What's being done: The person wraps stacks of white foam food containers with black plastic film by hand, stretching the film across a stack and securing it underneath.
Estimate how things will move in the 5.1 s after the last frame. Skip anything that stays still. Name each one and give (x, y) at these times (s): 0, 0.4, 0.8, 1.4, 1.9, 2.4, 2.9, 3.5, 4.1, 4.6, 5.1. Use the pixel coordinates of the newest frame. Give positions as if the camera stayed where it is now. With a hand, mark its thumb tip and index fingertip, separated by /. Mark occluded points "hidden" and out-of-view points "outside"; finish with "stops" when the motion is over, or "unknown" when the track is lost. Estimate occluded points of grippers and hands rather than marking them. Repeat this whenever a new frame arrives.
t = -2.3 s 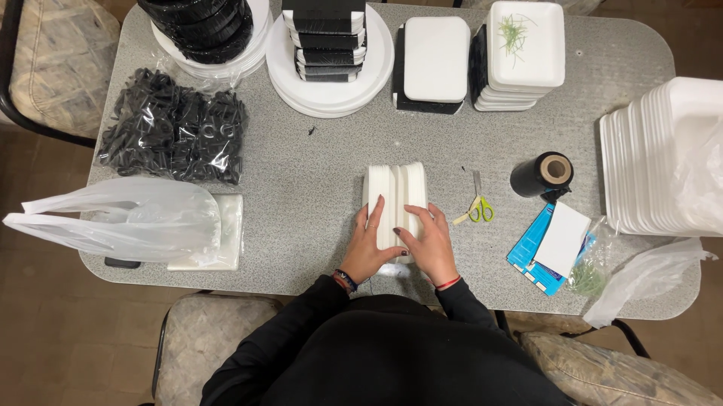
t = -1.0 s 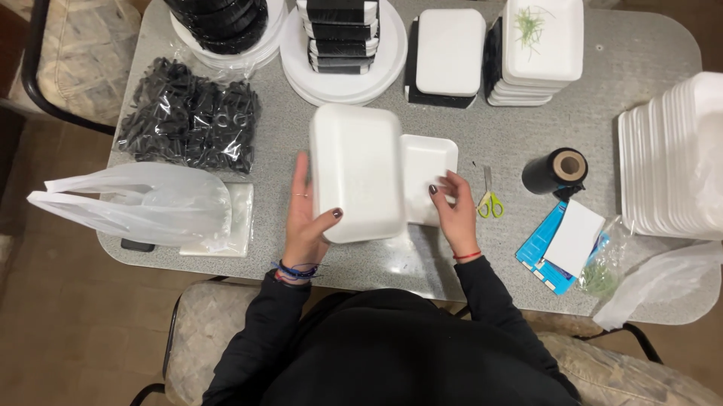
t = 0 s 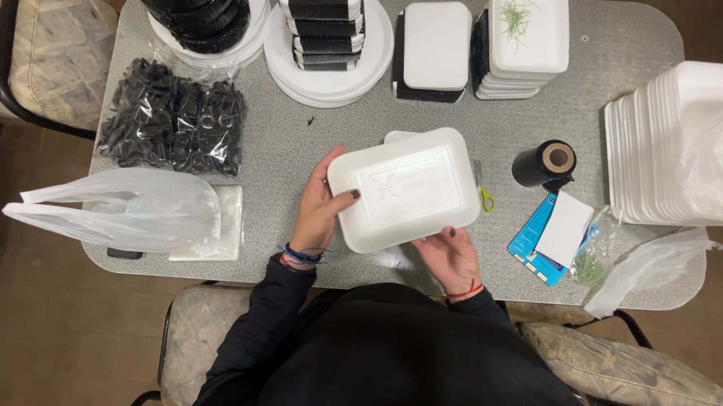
stack of white foam trays: (403, 189) (396, 191) (405, 177) (380, 171) (293, 165) (311, 157) (361, 173) (401, 110) (390, 165) (381, 198) (399, 173)
left hand: (355, 197)/(340, 150) (349, 195)/(336, 147) (326, 171)/(338, 158) (341, 195)/(336, 152) (298, 156)/(362, 151) (329, 153)/(384, 146) (354, 167)/(422, 182) (327, 175)/(385, 165) (359, 174)/(346, 138) (367, 188)/(378, 141) (357, 204)/(336, 154)
right hand: (447, 229)/(434, 197) (454, 224)/(439, 199) (414, 237)/(425, 218) (413, 247)/(407, 237) (451, 232)/(446, 237) (438, 240)/(436, 243) (452, 157)/(454, 73) (458, 134)/(445, 99) (468, 189)/(434, 161) (439, 203)/(425, 171) (448, 196)/(439, 174)

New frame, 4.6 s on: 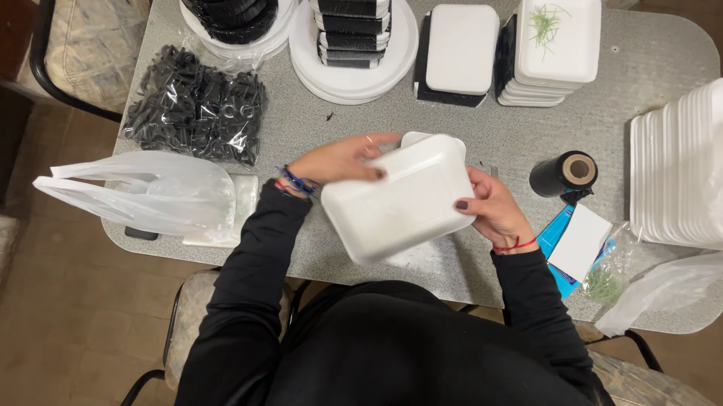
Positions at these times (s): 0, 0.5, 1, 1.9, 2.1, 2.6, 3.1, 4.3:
stack of white foam trays: (398, 198) (417, 174) (409, 181) (339, 148) (339, 171) (356, 179) (359, 179) (368, 169)
stack of white foam trays: (432, 175) (432, 175) (432, 175) (432, 175) (432, 175) (434, 160) (431, 161) (482, 180)
left hand: (385, 187)/(398, 142) (373, 202)/(356, 152) (362, 201)/(351, 158) (317, 175)/(310, 150) (318, 185)/(302, 155) (337, 187)/(327, 157) (342, 188)/(332, 160) (446, 252)/(417, 186)
right hand: (456, 207)/(443, 174) (465, 200)/(457, 178) (453, 205)/(448, 176) (477, 162)/(480, 148) (464, 192)/(472, 184) (442, 201)/(452, 186) (440, 201)/(453, 182) (442, 226)/(444, 213)

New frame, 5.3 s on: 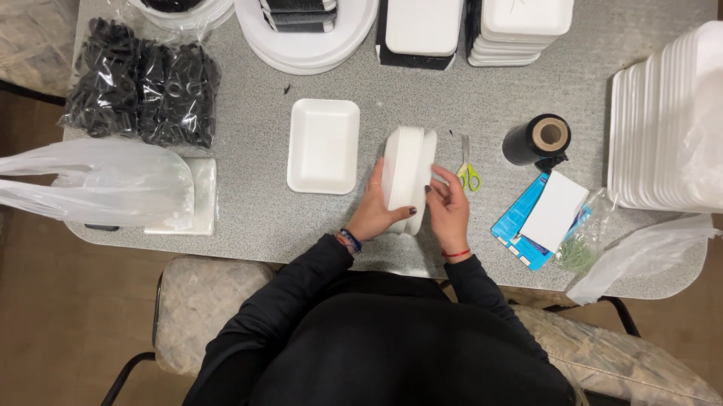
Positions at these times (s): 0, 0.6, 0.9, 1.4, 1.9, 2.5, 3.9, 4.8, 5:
right hand: (427, 189)/(434, 169) (417, 192)/(428, 175) (418, 190)/(423, 176) (417, 192)/(428, 175) (410, 191)/(423, 178) (409, 190)/(419, 178) (415, 191)/(423, 171) (419, 194)/(420, 172) (410, 193)/(417, 175)

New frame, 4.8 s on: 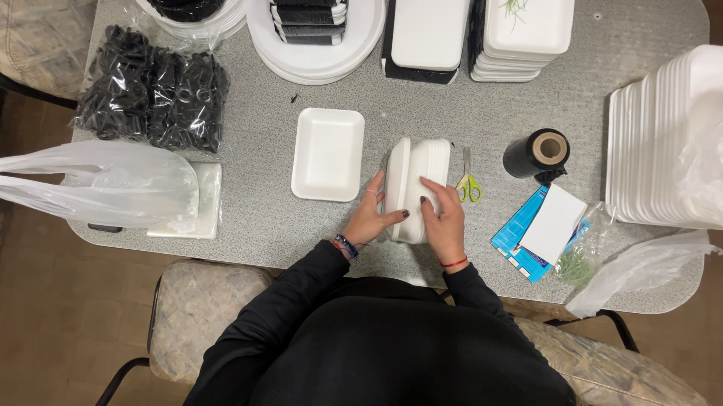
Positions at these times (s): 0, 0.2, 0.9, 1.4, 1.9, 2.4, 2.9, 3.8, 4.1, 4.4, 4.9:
stack of white foam trays: (328, 155) (328, 155) (328, 155) (328, 155) (328, 155) (328, 155) (328, 155) (328, 141) (377, 170) (364, 195) (353, 190)
stack of white foam trays: (417, 189) (416, 189) (417, 189) (419, 190) (410, 188) (408, 172) (423, 157) (420, 150) stops
left hand: (406, 215)/(379, 172) (407, 216)/(379, 172) (409, 217)/(381, 172) (410, 216)/(381, 173) (407, 203)/(392, 175) (380, 192)/(371, 167) (340, 161)/(312, 136) (311, 164)/(313, 161) (354, 184)/(359, 175) (356, 207)/(337, 178) (358, 208)/(357, 193)
right hand: (422, 203)/(424, 181) (414, 202)/(422, 184) (418, 202)/(420, 182) (417, 202)/(424, 184) (423, 200)/(427, 180) (433, 194)/(444, 175) (436, 180)/(451, 168) (426, 190)/(441, 170) (399, 208)/(405, 169) (369, 228)/(388, 182) (362, 213)/(372, 184)

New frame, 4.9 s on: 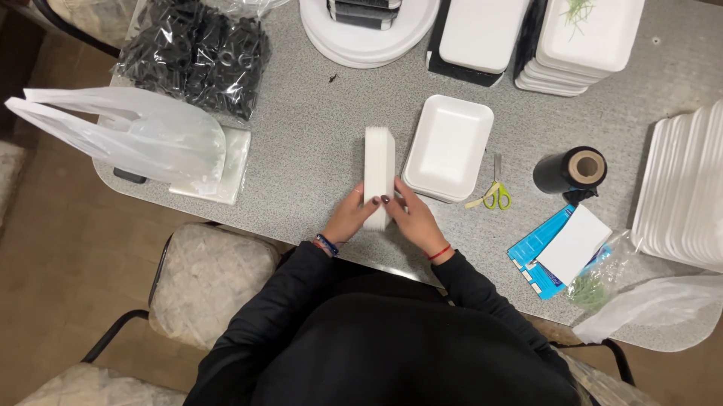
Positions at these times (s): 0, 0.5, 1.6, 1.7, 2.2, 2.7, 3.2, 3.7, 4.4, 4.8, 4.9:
left hand: (379, 197)/(380, 181) (387, 210)/(374, 174) stops

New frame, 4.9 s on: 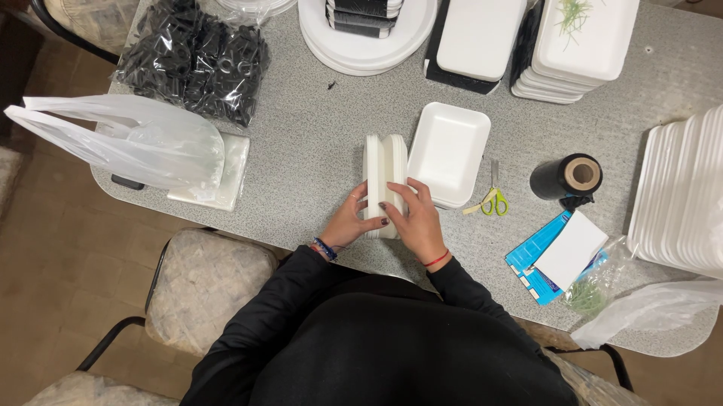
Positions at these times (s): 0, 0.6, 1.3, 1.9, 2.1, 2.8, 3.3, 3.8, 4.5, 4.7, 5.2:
stack of white foam trays: (386, 186) (386, 188) (386, 188) (386, 188) (386, 188) (385, 188) (380, 187) (376, 182) (367, 138) (370, 142) (370, 145)
left hand: (387, 221)/(373, 181) (387, 224)/(372, 181) (386, 227)/(371, 181) (387, 228)/(371, 181) (387, 227)/(371, 181) (386, 228)/(369, 181) (373, 214)/(375, 192) (357, 212)/(348, 183) (343, 149)/(331, 126) (348, 150)/(339, 129) (348, 153)/(341, 136)
right hand: (387, 206)/(390, 184) (387, 209)/(392, 184) (380, 212)/(390, 186) (375, 214)/(388, 188) (378, 213)/(387, 188) (377, 212)/(385, 188) (379, 208)/(390, 174) (403, 203)/(422, 161) (441, 199)/(452, 176) (458, 220)/(463, 207) (470, 208)/(480, 206)

